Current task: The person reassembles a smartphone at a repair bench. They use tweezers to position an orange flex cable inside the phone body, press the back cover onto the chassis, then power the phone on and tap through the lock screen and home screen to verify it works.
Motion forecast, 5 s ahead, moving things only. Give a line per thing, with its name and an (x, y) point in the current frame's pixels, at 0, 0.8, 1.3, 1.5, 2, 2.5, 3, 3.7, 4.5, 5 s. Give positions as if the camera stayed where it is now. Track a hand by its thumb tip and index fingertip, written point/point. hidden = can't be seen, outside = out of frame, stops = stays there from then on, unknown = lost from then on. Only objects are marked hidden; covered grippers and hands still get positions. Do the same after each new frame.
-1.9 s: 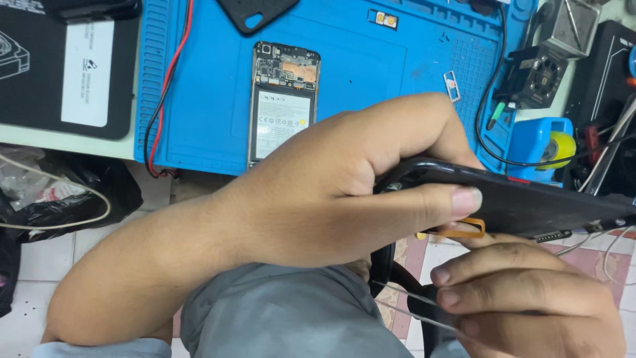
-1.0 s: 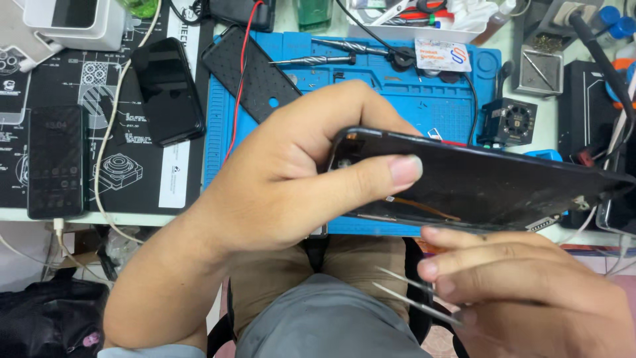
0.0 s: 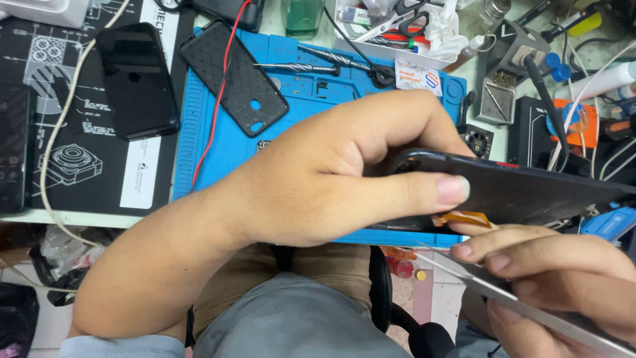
black phone back cover with orange flex cable: (512, 194) (535, 194) (545, 197) (547, 201) (549, 204) (554, 205) (553, 198) (558, 191) stops
metal tweezers: (517, 303) (539, 295) (546, 299) (545, 304) (537, 309) (539, 311) (537, 310) (538, 308) (531, 310) (528, 311)
left hand: (449, 197)/(445, 189) (480, 206)/(476, 198) (484, 214)/(485, 210) (489, 215)/(493, 212) (487, 220)/(496, 202) (501, 222)/(494, 213) (502, 218)/(495, 210) (493, 212)/(498, 206) (505, 209)/(496, 205) (502, 208)/(502, 202)
right hand: (494, 281)/(516, 263) (529, 287)/(545, 293) (530, 282)/(542, 300) (519, 281)/(535, 300) (516, 289)/(524, 293) (519, 294)/(524, 308) (515, 286)/(523, 287) (523, 305)/(534, 285) (524, 318)/(538, 277) (524, 324)/(539, 285)

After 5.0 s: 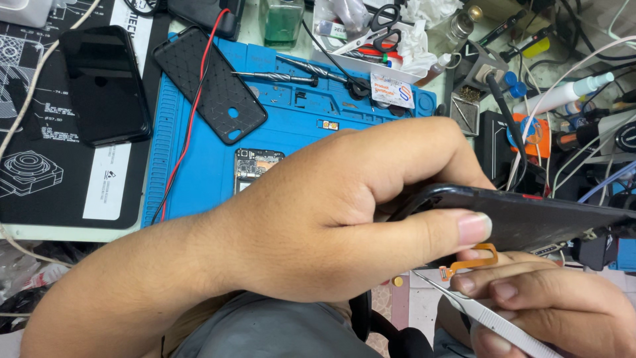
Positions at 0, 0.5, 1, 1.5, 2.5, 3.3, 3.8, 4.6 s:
left hand: (474, 234)/(473, 226) (472, 233)/(472, 225) (471, 229)/(480, 216) (470, 230)/(480, 217) (460, 234)/(465, 226) (463, 230)/(476, 217) (457, 231)/(466, 221) (463, 229)/(469, 218)
right hand: (494, 335)/(506, 297) (494, 337)/(507, 297) (496, 329)/(505, 294) (512, 326)/(510, 292) (520, 323)/(511, 295) (521, 310)/(511, 286) (474, 329)/(497, 291) (504, 325)/(516, 291)

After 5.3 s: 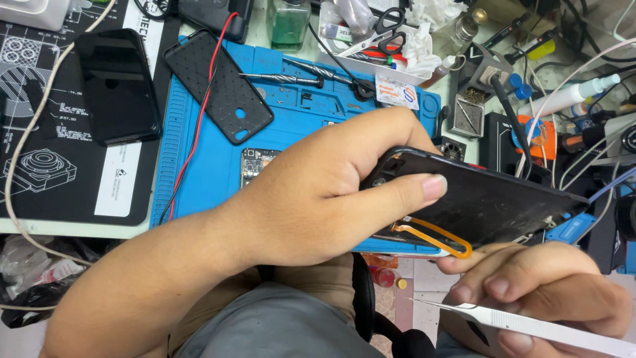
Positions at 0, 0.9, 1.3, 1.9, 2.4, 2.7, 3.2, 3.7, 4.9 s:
black phone back cover with orange flex cable: (472, 204) (428, 167) (243, 115) (228, 152) (267, 152) (280, 143) (294, 146) (344, 156) (353, 167)
metal tweezers: (527, 324) (519, 334) (378, 208) (341, 198) (341, 198) (341, 198) (341, 198) hidden hidden
small black UV lamp with fan: (450, 150) (450, 150) (450, 150) (450, 150) (455, 145) (485, 153) (480, 169) (364, 214) (332, 232)
left hand: (435, 191)/(430, 180) (393, 158)/(389, 144) (190, 114)/(180, 116) (180, 166)/(172, 160) (223, 161)/(216, 156) (239, 149)/(231, 144) (259, 149)/(252, 143) (318, 160)/(313, 161) (317, 176)/(317, 171)
right hand: (510, 316)/(517, 320) (478, 320)/(490, 305) (376, 246)/(372, 231) (366, 190)/(370, 180) (445, 168)/(465, 127) (500, 163)/(501, 124) (436, 198)/(472, 148) (343, 245)/(366, 176) (335, 257)/(331, 190)

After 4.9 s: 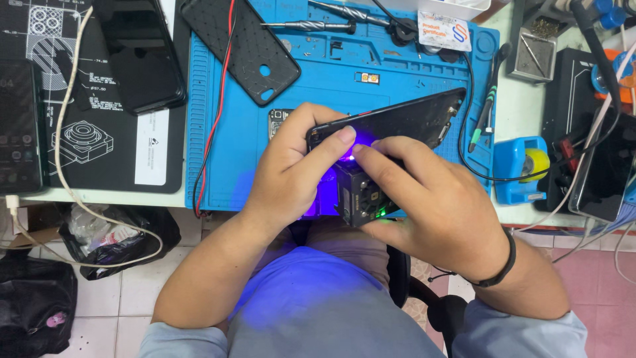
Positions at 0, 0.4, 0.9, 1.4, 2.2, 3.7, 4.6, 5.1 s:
black phone back cover with orange flex cable: (388, 124) (385, 125) (362, 127) (367, 130) (381, 131) (374, 125) (368, 124) (367, 125)
left hand: (347, 136)/(348, 131) (340, 139)/(342, 133) (313, 141)/(311, 128) (322, 143)/(319, 132) (334, 143)/(333, 135) (331, 136)/(326, 130) (326, 134)/(322, 129) (326, 136)/(321, 128)
right hand: (368, 223)/(363, 150) (361, 221)/(362, 156) (343, 230)/(343, 161) (346, 236)/(349, 161) (351, 226)/(352, 159) stops

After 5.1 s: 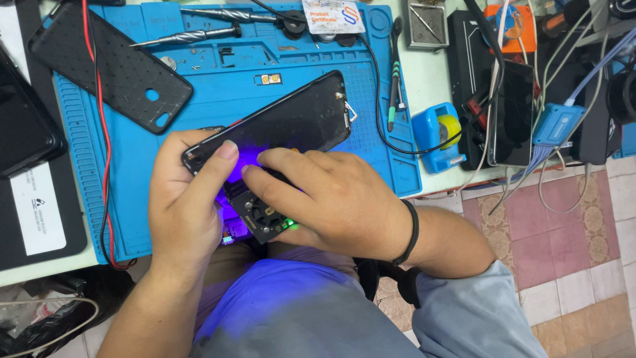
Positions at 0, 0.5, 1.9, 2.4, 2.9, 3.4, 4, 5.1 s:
black phone back cover with orange flex cable: (270, 129) (270, 127) (276, 128) (208, 114) (183, 140) (185, 154) (247, 172) (140, 205)
metal tweezers: hidden hidden hidden (290, 170) (290, 170) (290, 170) (290, 170) (285, 154)
small black UV lamp with fan: (261, 212) (261, 211) (266, 210) (341, 128) (411, 57) (421, 57) (414, 66) (414, 66)
left hand: (226, 152)/(221, 144) (228, 151)/(222, 143) (231, 150)/(227, 144) (158, 135)/(151, 130) (127, 168)/(121, 165) (126, 184)/(124, 181) (202, 159)/(205, 151) (131, 243)/(155, 176)
right hand: (279, 242)/(250, 173) (277, 238)/(250, 173) (282, 237)/(253, 175) (319, 172)/(347, 94) (384, 58)/(432, 55) (402, 51)/(443, 59) (316, 145)/(305, 96) (302, 181)/(301, 159)

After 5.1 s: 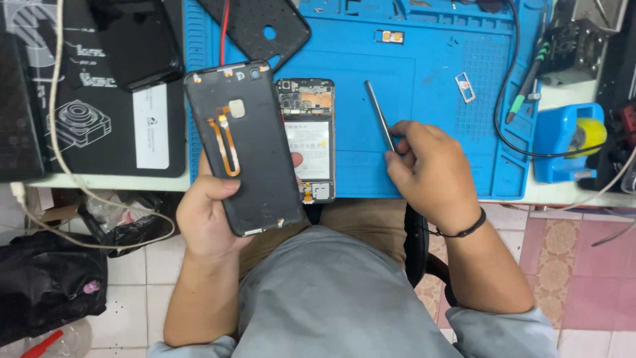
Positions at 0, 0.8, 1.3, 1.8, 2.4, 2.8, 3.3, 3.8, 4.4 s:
black phone back cover with orange flex cable: (244, 147) (216, 160) (281, 167) (285, 141) (281, 138) (303, 137) (341, 146) (388, 141) (413, 143)
metal tweezers: (384, 127) (492, 123) stops
open phone chassis with white battery: (309, 141) (309, 141) (337, 149) (411, 151) (396, 150) stops
left hand: (232, 182)/(260, 122) (208, 184)/(216, 122) (260, 191)/(263, 126) (270, 171)/(285, 108) (266, 164)/(284, 107) (287, 167)/(300, 100) (323, 174)/(337, 114) (404, 191)/(377, 114) (433, 194)/(397, 119)
right hand: (390, 159)/(395, 135) (335, 159)/(357, 127) (349, 161)/(377, 102) (426, 159)/(445, 121) (350, 151)/(353, 113) (401, 136)/(410, 121) (401, 155)/(408, 134) (415, 138)/(434, 125) (423, 137)/(439, 126)

